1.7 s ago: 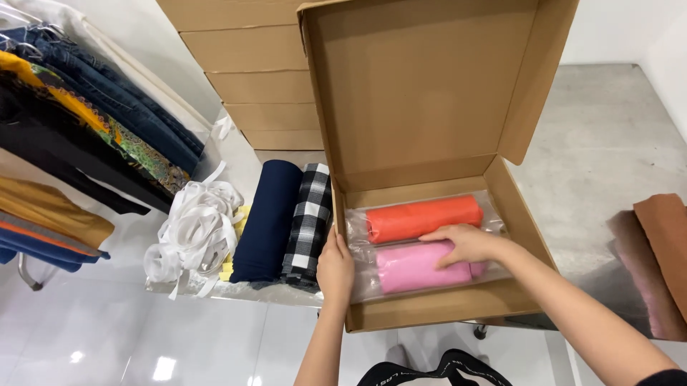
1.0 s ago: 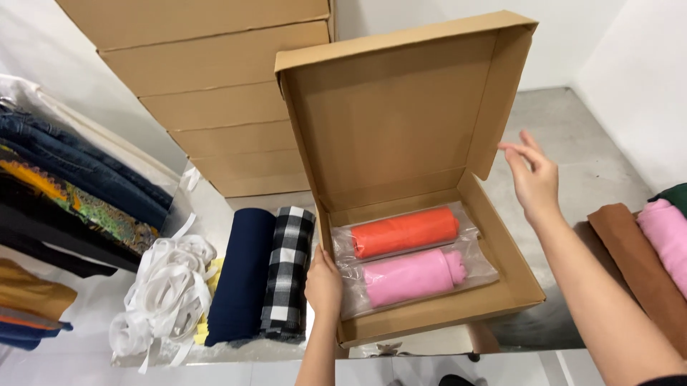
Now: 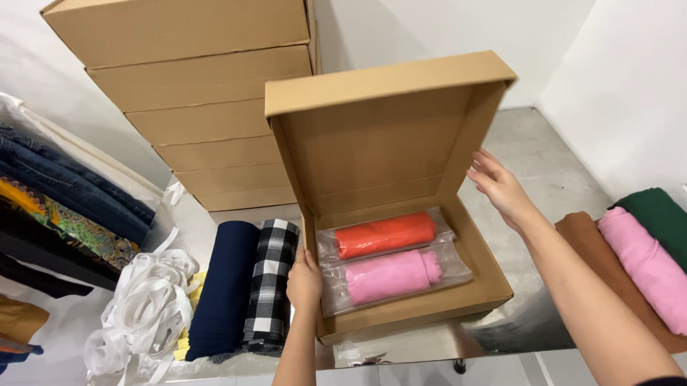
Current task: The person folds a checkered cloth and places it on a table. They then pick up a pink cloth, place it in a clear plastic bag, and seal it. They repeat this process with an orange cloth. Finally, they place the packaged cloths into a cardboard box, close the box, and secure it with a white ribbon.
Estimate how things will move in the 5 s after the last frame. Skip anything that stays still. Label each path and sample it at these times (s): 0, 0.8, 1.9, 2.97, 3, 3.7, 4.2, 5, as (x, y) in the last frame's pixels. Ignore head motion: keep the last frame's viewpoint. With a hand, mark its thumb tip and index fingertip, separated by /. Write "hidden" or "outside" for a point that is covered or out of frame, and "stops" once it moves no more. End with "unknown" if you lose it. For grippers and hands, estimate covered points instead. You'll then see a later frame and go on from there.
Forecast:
brown cardboard box with hinged lid: (395, 220) (404, 265) (413, 279) (402, 183) (401, 181) (399, 171) (402, 176) (403, 194)
left hand: (307, 253)/(304, 247) (303, 259)/(301, 254) (328, 310)/(323, 288) (308, 195)/(292, 174) (307, 193)/(286, 172) (303, 188)/(273, 167) (301, 200)/(267, 146) (230, 191)/(253, 165)
right hand: (470, 174)/(476, 154) (540, 311)/(526, 312) (503, 278)/(496, 264) (502, 174)/(520, 148) (500, 173)/(517, 148) (504, 169)/(520, 146) (502, 172)/(551, 126) (594, 158)/(539, 140)

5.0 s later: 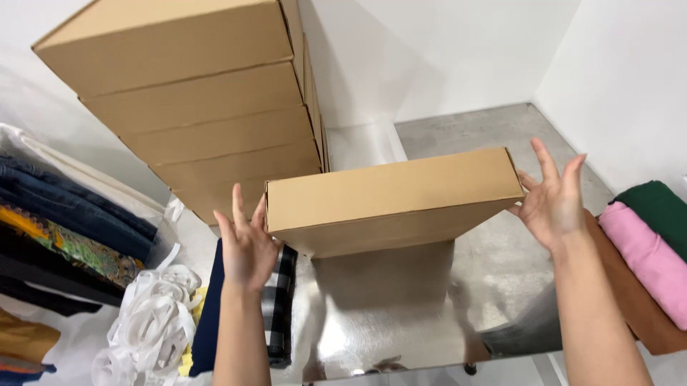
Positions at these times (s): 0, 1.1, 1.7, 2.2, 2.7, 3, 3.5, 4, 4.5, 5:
brown cardboard box with hinged lid: (391, 204) (404, 298) (407, 282) (396, 284) stops
white ribbon: hidden hidden hidden (133, 338) (96, 311) (96, 289) outside outside outside outside
left hand: (217, 212)/(242, 183) (303, 292)/(317, 281) (305, 283)/(307, 291) (154, 332)/(144, 333) (103, 328)/(83, 314) (95, 325)/(78, 296) outside outside outside outside
right hand: (578, 158)/(525, 141) (490, 249)/(476, 260) (367, 278)/(376, 250) (341, 291)/(348, 261) (342, 293)/(347, 263) (346, 306)/(346, 278) outside/(444, 350) outside outside outside

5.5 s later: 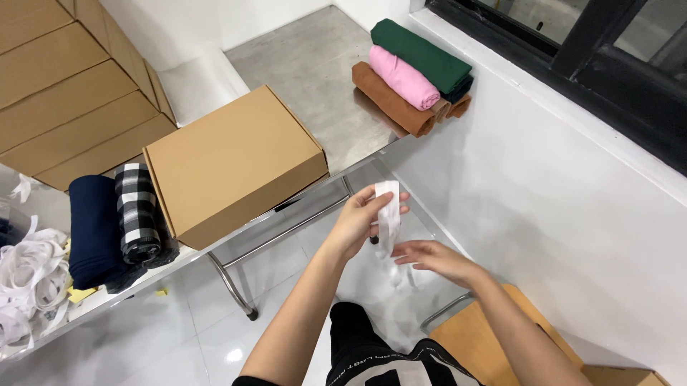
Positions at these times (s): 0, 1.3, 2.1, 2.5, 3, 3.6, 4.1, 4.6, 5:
white ribbon: (388, 212) (396, 224) (380, 183) (352, 190) (369, 227) (321, 216) (275, 198) (244, 168) (235, 159)
left hand: (393, 194)/(396, 187) (373, 215)/(372, 207) (365, 182)/(358, 150) (317, 184)/(313, 167) (370, 196)/(383, 211) (305, 235)/(303, 228) (233, 213)/(235, 216) (170, 193)/(158, 209) (145, 198)/(140, 211)
right hand: (401, 243)/(390, 248) (405, 195)/(402, 185) (396, 185)/(370, 201) (389, 202)/(388, 216) (367, 231)/(366, 233) (338, 203)/(336, 204) (315, 185)/(320, 188) (315, 133)/(327, 137) (309, 121)/(314, 129)

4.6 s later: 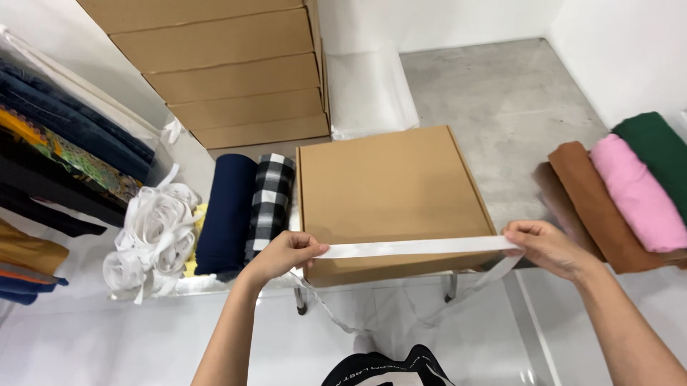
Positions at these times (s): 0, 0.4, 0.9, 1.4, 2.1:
white ribbon: (411, 247) (394, 217) (386, 194) (391, 194) (393, 197)
left hand: (329, 248)/(311, 262) (292, 223)/(283, 236) (285, 205)/(287, 210) (296, 209)/(297, 214) (301, 205)/(305, 212)
right hand: (505, 234)/(517, 246) (492, 205)/(492, 215) (480, 176)/(477, 185) (481, 182)/(476, 188) (480, 197)/(476, 202)

